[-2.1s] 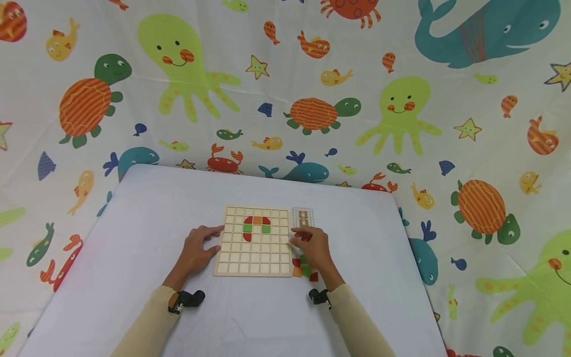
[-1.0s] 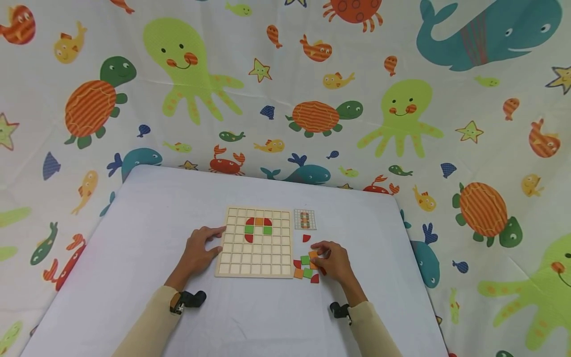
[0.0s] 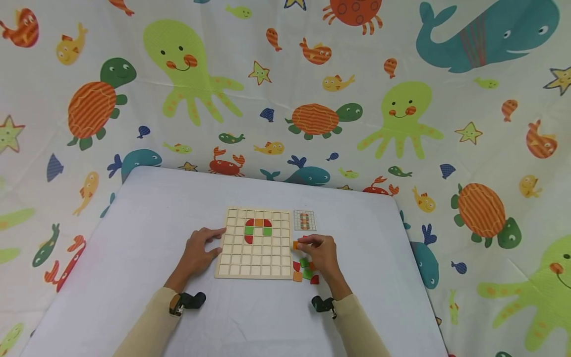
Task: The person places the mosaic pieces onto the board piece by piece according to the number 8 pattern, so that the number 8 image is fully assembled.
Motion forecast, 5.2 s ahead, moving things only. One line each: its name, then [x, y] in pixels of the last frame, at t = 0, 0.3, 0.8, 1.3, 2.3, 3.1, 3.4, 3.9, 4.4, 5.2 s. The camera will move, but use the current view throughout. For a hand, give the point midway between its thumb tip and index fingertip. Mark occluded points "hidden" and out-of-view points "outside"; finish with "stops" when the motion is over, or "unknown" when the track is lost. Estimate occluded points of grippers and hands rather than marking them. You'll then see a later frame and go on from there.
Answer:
orange square tile: [297, 245] [280, 240] [262, 238] [257, 239] stops
red quarter-circle tile: [306, 239] [306, 239] [306, 239] [306, 239] hidden [306, 238] [305, 238] [301, 239] [287, 238] [267, 239]
right hand: [292, 244] [276, 239] [258, 236] [253, 237] [291, 231] [300, 238] [299, 239] [296, 238] [282, 237] [263, 237]

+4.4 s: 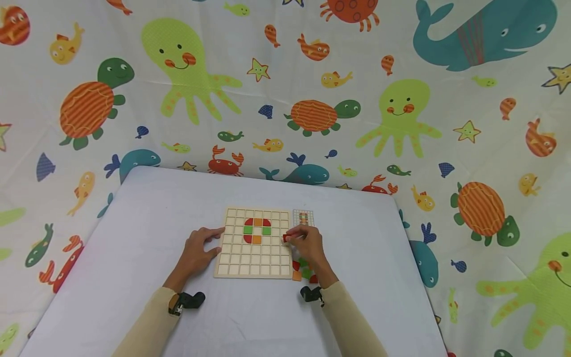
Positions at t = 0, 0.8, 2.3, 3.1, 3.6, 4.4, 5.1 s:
red quarter-circle tile: [286, 238] [266, 238] stops
red quarter-circle tile: [296, 265] [296, 265] [296, 265] [296, 264] [299, 269] [300, 264] [277, 253]
right hand: [281, 237] [263, 237] [292, 244] [288, 267] [291, 270] [293, 271] [273, 252]

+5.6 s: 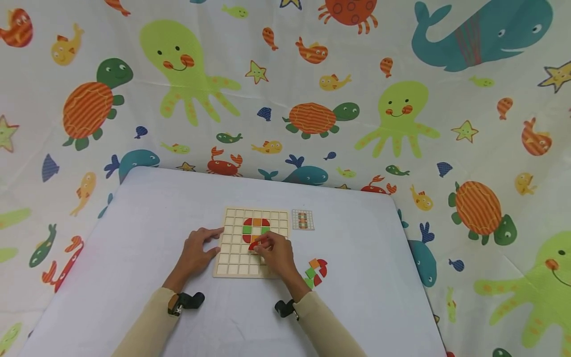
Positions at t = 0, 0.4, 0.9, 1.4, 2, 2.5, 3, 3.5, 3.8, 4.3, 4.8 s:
orange square tile: [314, 264] [314, 264] [314, 264] [314, 264] [314, 263] [314, 263] [314, 263] [307, 259] [299, 255] [277, 247] [260, 249]
right hand: [249, 246] [243, 247] [243, 246] [256, 242] [293, 247] [310, 262] [310, 264] [305, 259] [297, 254] [275, 247] [257, 248]

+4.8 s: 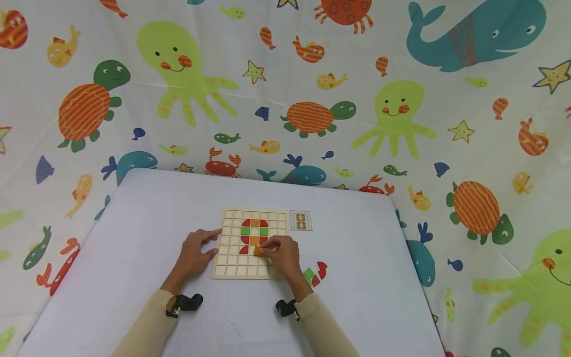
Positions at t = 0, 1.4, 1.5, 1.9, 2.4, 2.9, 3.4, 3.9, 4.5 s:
red quarter-circle tile: [322, 265] hidden hidden hidden [321, 264] [318, 262] [295, 253] [271, 250] [266, 249]
right hand: [255, 250] [281, 252] [286, 256] [298, 267] [319, 264] [313, 264] [291, 254] [268, 249] [261, 249]

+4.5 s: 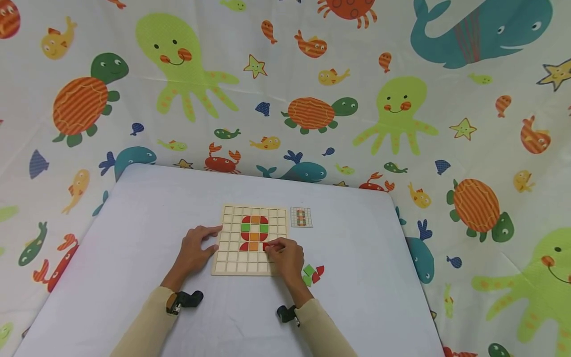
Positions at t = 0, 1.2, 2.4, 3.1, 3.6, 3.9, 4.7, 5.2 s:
green square tile: [309, 270] hidden [308, 269] [296, 263] [267, 257] [253, 257] [243, 256] [242, 256]
right hand: [261, 246] [267, 247] [304, 271] [293, 263] [263, 255] [248, 255] [238, 253] [239, 253]

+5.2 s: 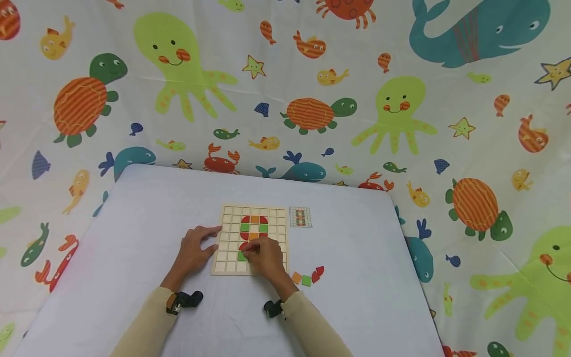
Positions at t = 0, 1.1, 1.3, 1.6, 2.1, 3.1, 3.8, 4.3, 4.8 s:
green square tile: [307, 281] [307, 281] [307, 281] [307, 281] [307, 280] [292, 273] [266, 256] stops
right hand: [238, 253] [301, 255] [306, 261] [304, 277] [300, 283] [290, 274] [262, 255] [258, 252] [257, 254]

